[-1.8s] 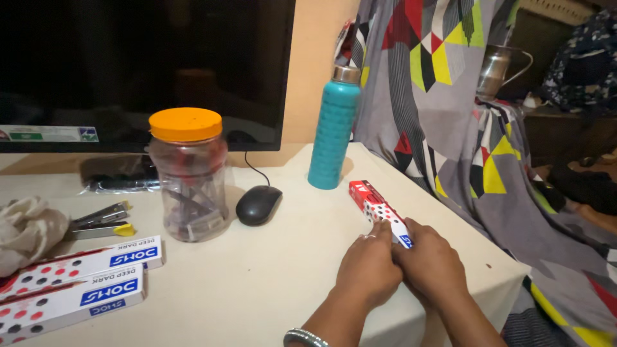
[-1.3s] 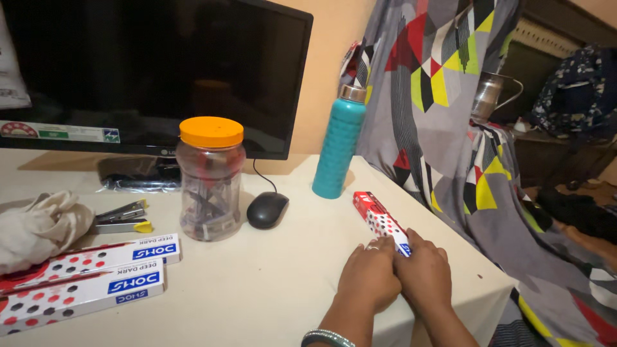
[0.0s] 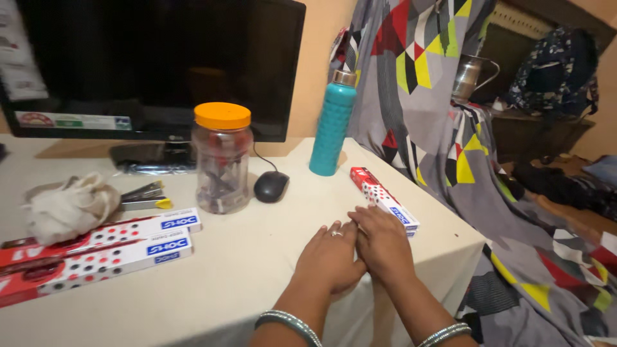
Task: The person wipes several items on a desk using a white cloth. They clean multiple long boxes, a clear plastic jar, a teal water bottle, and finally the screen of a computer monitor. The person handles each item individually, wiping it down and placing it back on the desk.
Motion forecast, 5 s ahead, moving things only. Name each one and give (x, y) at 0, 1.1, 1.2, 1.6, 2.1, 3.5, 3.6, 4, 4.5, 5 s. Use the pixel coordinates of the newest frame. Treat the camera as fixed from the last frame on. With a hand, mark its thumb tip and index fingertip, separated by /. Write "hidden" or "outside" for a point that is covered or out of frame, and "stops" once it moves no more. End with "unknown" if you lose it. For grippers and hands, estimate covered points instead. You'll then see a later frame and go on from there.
red and white DOMS pencil box: (106, 234) (134, 239) (123, 242) (154, 233) (153, 187) (64, 189) (89, 196) (104, 203) (86, 210) (59, 203)
white cloth: (73, 207) (73, 207) (73, 207) (73, 207) hidden (130, 149) (65, 160) (101, 144) (84, 155) (59, 185)
left hand: (362, 259)/(351, 221) (16, 222)/(9, 210) (5, 213)/outside outside (70, 147)/(78, 136) outside outside (34, 146)/(74, 140) (35, 163)/(78, 159) (17, 152)/(50, 151)
right hand: (357, 231)/(353, 213) (67, 267)/(72, 226) (64, 261)/(79, 225) (61, 222)/(74, 205) (99, 144)/(94, 125) (107, 134)/(114, 110) (37, 169)/(37, 131) (65, 146)/(70, 123) (67, 159)/(72, 138) (52, 193)/(52, 169)

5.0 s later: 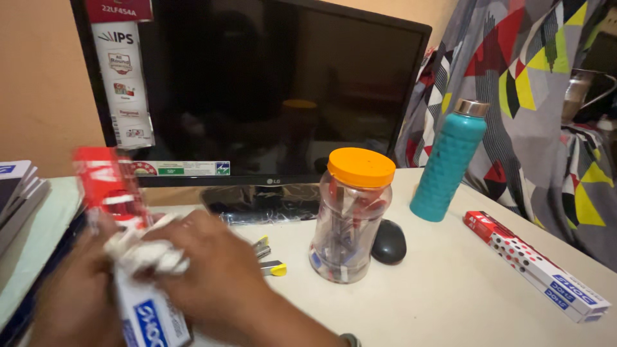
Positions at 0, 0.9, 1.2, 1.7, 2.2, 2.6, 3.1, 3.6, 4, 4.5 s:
red and white DOMS pencil box: (130, 253) (121, 247) (128, 246) (153, 184) (153, 200) (190, 224) (133, 207) (98, 226) outside outside
white cloth: (147, 253) (177, 247) (181, 241) (183, 233) (170, 242) (230, 215) (145, 267) (175, 241) (191, 251) (185, 250)
left hand: (105, 217)/(137, 211) (90, 214)/(142, 198) (103, 218)/(148, 204) (134, 216)/(146, 196) (123, 208)/(174, 215) (166, 233)/(207, 243) (91, 205)/(158, 218) (72, 199)/(129, 222) (4, 155)/(16, 166) outside
right hand: (149, 279)/(148, 244) (138, 246)/(140, 228) (149, 238)/(147, 223) (143, 243)/(151, 216) (162, 249)/(156, 220) (242, 174)/(247, 164) (154, 282)/(130, 254) (196, 235)/(191, 213) (207, 246)/(205, 224) (199, 248)/(198, 230)

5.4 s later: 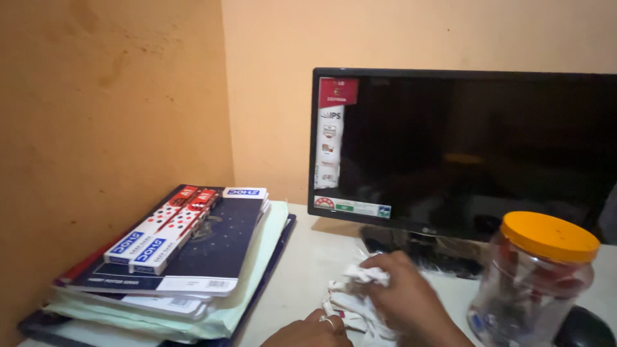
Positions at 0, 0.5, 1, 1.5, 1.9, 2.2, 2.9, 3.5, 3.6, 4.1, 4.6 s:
red and white DOMS pencil box: hidden (348, 317) (344, 247) (368, 260) (362, 262) (350, 248) (315, 228) (354, 252) (338, 247) (364, 261) (348, 247)
white cloth: (355, 297) (423, 244) (353, 260) (384, 251) (382, 246) (345, 267) (323, 286) (374, 266) (359, 271) (394, 259) (349, 263)
left hand: outside (312, 334)/(310, 311) (335, 247)/(340, 230) (343, 254)/(367, 266) (339, 257)/(361, 273) (324, 248)/(348, 252) (293, 225)/(318, 229) (334, 254)/(350, 246) (325, 250)/(337, 240) (353, 265)/(366, 281) (330, 249)/(358, 258)
right hand: (360, 292)/(364, 272) (426, 230)/(433, 221) (347, 263)/(356, 240) (382, 251)/(392, 230) (375, 250)/(383, 229) (341, 289)/(339, 258) (321, 302)/(318, 289) (366, 260)/(370, 240) (351, 280)/(352, 253) (400, 244)/(408, 226) (352, 282)/(342, 241)

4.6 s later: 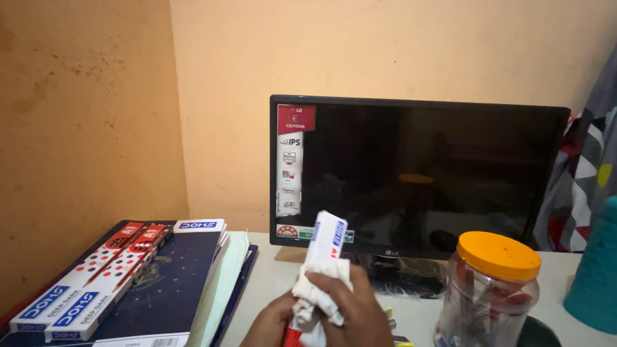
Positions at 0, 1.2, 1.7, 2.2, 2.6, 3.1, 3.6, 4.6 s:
red and white DOMS pencil box: (317, 275) (253, 273) (320, 283) (332, 310) (330, 301) (310, 272) (185, 200) (94, 267)
white cloth: (320, 294) (302, 313) (340, 291) (384, 288) (373, 291) (350, 282) (326, 290) (324, 297)
left hand: (299, 279)/(328, 286) (244, 256)/(262, 263) (316, 293)/(325, 267) (320, 306)/(338, 325) (331, 338)/(339, 323) (326, 296)/(321, 259) (205, 224)/(178, 201) (197, 264)/(163, 226)
right hand: (324, 315)/(312, 271) (297, 338)/(294, 316) (340, 302)/(331, 270) (398, 249)/(375, 255) (382, 253)/(359, 263) (338, 293)/(340, 272) (324, 304)/(326, 281) (315, 309)/(323, 284)

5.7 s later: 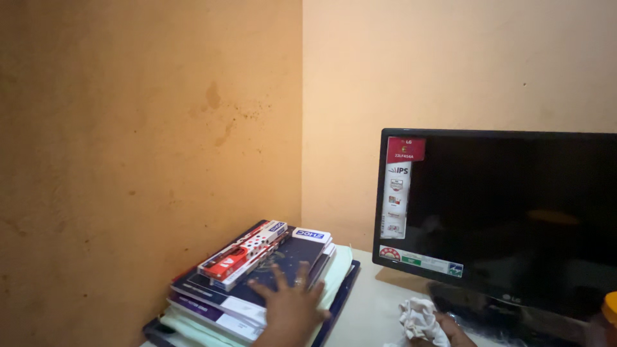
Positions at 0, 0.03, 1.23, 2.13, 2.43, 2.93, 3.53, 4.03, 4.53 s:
white cloth: (421, 321) (421, 321) (426, 317) (432, 319) (423, 326) outside outside (612, 304) outside
clear plastic jar with orange lid: (609, 319) (609, 319) (609, 319) (609, 319) (609, 319) (609, 319) (609, 319) outside outside
left hand: (325, 312)/(322, 287) (323, 311)/(320, 284) (324, 268)/(317, 251) (324, 273)/(317, 254) (319, 292)/(327, 273) outside outside/(483, 341) outside/(579, 320) outside/(570, 323)
right hand: (425, 317)/(419, 312) (426, 317)/(419, 312) (416, 311)/(417, 302) (408, 312)/(410, 302) (403, 322)/(404, 307) outside/(444, 335) outside (594, 318)/(613, 303) outside

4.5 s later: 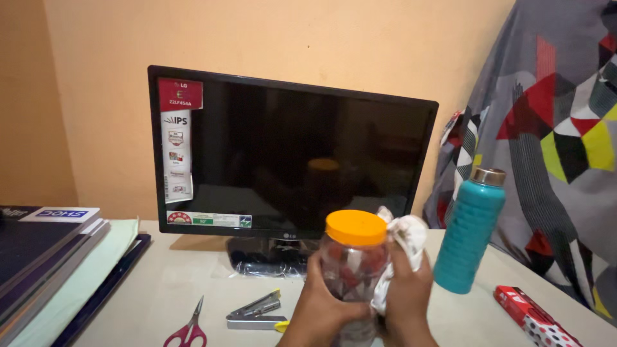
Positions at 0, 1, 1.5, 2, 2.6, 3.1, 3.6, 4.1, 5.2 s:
white cloth: (402, 249) (366, 330) (368, 345) (374, 330) (375, 331) (374, 330) (372, 332) (377, 327) (372, 331)
clear plastic jar with orange lid: (353, 275) (324, 245) (338, 252) (420, 237) (462, 267) (470, 272) (467, 268) (475, 266) (598, 262)
left hand: (372, 304)/(330, 243) (328, 252)/(317, 223) (354, 259)/(324, 230) (383, 346)/(364, 280) outside/(370, 294) outside/(370, 295) outside/(369, 295) (384, 339)/(373, 288) (379, 342)/(369, 290)
right hand: (391, 236)/(387, 226) (351, 287)/(341, 280) (347, 291)/(359, 228) (393, 253)/(449, 213) (431, 269)/(512, 249) (440, 260)/(523, 235) (436, 275)/(507, 266) (439, 282)/(501, 262) (549, 283)/outside

